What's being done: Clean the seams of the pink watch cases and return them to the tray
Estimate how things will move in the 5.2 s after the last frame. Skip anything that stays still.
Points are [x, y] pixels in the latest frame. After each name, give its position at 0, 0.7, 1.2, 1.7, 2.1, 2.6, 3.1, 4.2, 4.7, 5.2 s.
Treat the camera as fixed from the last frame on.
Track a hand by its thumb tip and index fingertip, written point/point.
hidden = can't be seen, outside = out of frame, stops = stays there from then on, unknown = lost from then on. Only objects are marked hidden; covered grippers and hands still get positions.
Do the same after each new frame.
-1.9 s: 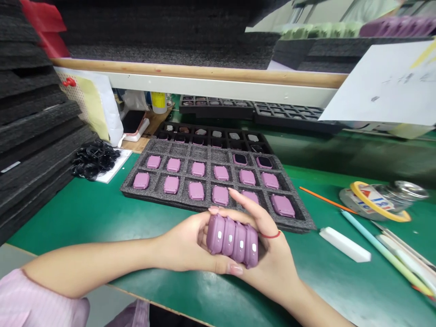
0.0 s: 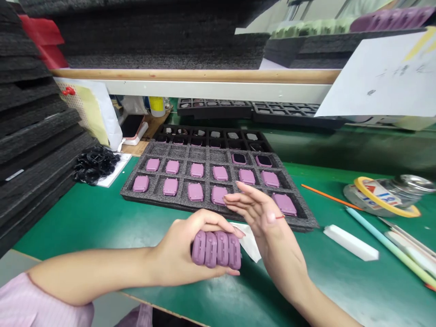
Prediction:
stack of pink watch cases: [217, 250] [214, 246] [219, 252] [217, 250] [207, 231] [208, 232] [219, 246] stops
white sponge block: [352, 243] [352, 243] [352, 243] [352, 243] [352, 243] [352, 243] [352, 243] [429, 182] [262, 265] [258, 272]
left hand: [241, 283]/[230, 232] [238, 279]/[224, 225] [245, 293]/[226, 226] [242, 293]/[235, 222] [228, 259]/[227, 226] [233, 267]/[223, 214] [235, 273]/[239, 232] [231, 273]/[241, 243] [232, 269]/[237, 240] [235, 270]/[239, 243]
right hand: [266, 212]/[240, 185] [216, 304]/[218, 208] [204, 264]/[203, 226] [204, 264]/[205, 225] [239, 240]/[228, 238] [253, 260]/[230, 257] [346, 235]/[340, 220] [379, 169]/[403, 186] [250, 253]/[245, 252] [249, 254]/[244, 251]

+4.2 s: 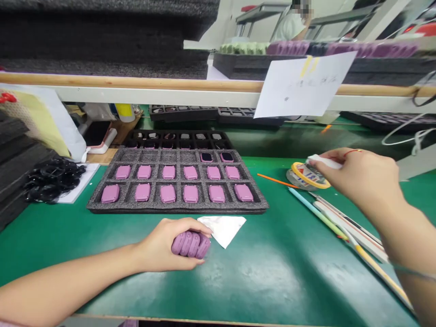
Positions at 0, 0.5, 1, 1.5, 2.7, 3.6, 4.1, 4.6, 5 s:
white sponge block: [325, 163] [222, 249] [218, 255] [217, 253] [220, 247] [229, 223] [219, 237] [215, 241] [216, 243]
right hand: [299, 157]/[315, 168] [214, 243]/[210, 243] [214, 244]/[208, 242] [213, 245]/[208, 244] [212, 245]/[207, 244] [226, 224]/[226, 222] [216, 237]/[209, 239] [214, 242]/[208, 244] [213, 242]/[206, 243]

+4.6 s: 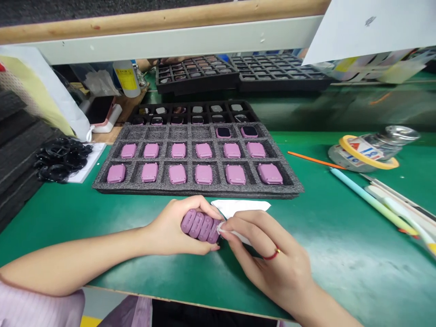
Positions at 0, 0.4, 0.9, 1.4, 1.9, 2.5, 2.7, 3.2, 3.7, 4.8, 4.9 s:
stack of pink watch cases: [201, 226] [202, 226] [201, 228] [202, 230] [200, 224] [191, 234] [185, 228] [189, 225] [189, 222] [193, 221] [191, 219]
white sponge block: [236, 235] [237, 237] [323, 222] [333, 225] stops
white wiping cloth: [240, 206] [240, 206] [240, 206] [241, 213] [227, 234] [230, 201] [221, 194] [210, 238] [206, 233] [213, 248] [211, 236]
left hand: [220, 254]/[217, 222] [219, 255]/[216, 223] [218, 256]/[217, 225] [218, 258]/[217, 225] [221, 251]/[212, 219] [219, 264]/[206, 219] [217, 263]/[201, 215] [216, 248]/[207, 211] [211, 232]/[204, 208] [209, 228]/[207, 211] [208, 227]/[205, 206]
right hand: [231, 230]/[224, 232] [229, 230]/[222, 232] [304, 207]/[310, 207] [233, 203]/[229, 209] [232, 218]/[223, 220] [227, 181]/[227, 188] [219, 175]/[221, 180] [217, 219]/[211, 227] [216, 214]/[212, 222] [214, 217]/[220, 231] [216, 211]/[222, 226]

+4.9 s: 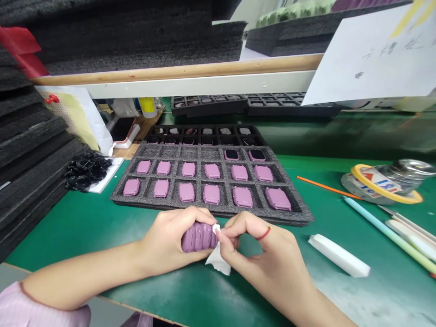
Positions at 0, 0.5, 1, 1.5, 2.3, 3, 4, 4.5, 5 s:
stack of pink watch cases: [200, 237] [199, 238] [202, 239] [199, 247] [205, 250] [202, 254] [209, 249] [212, 249] [214, 249]
white wiping cloth: [219, 255] [262, 263] [227, 254] [263, 260] [267, 265] stops
orange stick: [328, 188] [328, 188] [328, 188] [328, 188] [311, 178] outside outside [256, 317] [239, 315]
left hand: [216, 247]/[214, 226] [225, 264]/[216, 226] [221, 253]/[216, 228] [226, 281]/[217, 235] [225, 280]/[225, 247] [226, 297]/[225, 250] [226, 272]/[224, 241] [227, 270]/[224, 244] [225, 268]/[224, 243]
right hand: [224, 232]/[230, 247] [239, 222]/[249, 234] [225, 231]/[229, 246] [252, 237]/[259, 248] [306, 179]/[314, 170] outside [262, 282]/[248, 267] [237, 280]/[233, 281] [232, 282]/[228, 279]

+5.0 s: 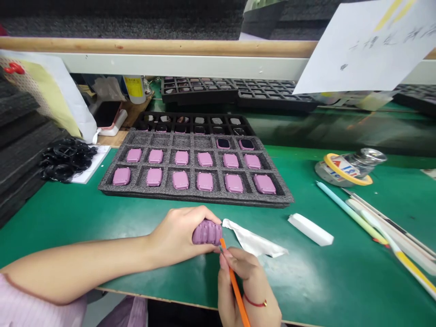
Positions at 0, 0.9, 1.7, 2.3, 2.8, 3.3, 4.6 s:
white wiping cloth: [255, 241] [255, 241] [255, 241] [242, 237] [221, 236] [238, 246] [241, 229]
orange stick: [236, 286] [228, 294] [254, 286] [289, 286] [255, 266] [281, 273] [272, 247]
right hand: [225, 259]/[221, 257] [223, 256]/[218, 254] [237, 263]/[226, 261] [259, 249]/[245, 235] [220, 238]/[224, 250] [233, 231]/[234, 240] [243, 221]/[243, 224]

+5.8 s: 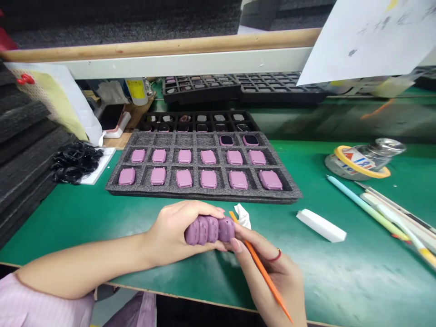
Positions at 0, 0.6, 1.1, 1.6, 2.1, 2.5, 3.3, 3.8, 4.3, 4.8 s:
stack of pink watch cases: [209, 230] [213, 198] [210, 198] [215, 203] [221, 211] [217, 221] [221, 213] [233, 229] [216, 231] [217, 235]
orange stick: [261, 267] [303, 259] [301, 256] [310, 235] [313, 241] [259, 242] hidden [321, 264] [302, 274] [302, 268]
left hand: [227, 251]/[223, 219] [239, 225]/[227, 172] [241, 225]/[228, 174] [244, 226]/[232, 179] [246, 238]/[240, 184] [250, 248]/[228, 185] [251, 250]/[238, 175] [248, 254]/[272, 204] [241, 261]/[248, 201] [248, 278]/[240, 222]
right hand: [229, 241]/[225, 225] [242, 216]/[240, 195] [238, 219]/[244, 200] [263, 189]/[244, 196] [264, 203]/[247, 206] [207, 232]/[223, 197] [307, 238]/[357, 167] [241, 250]/[263, 208] [226, 258]/[244, 217] [246, 236]/[251, 235]

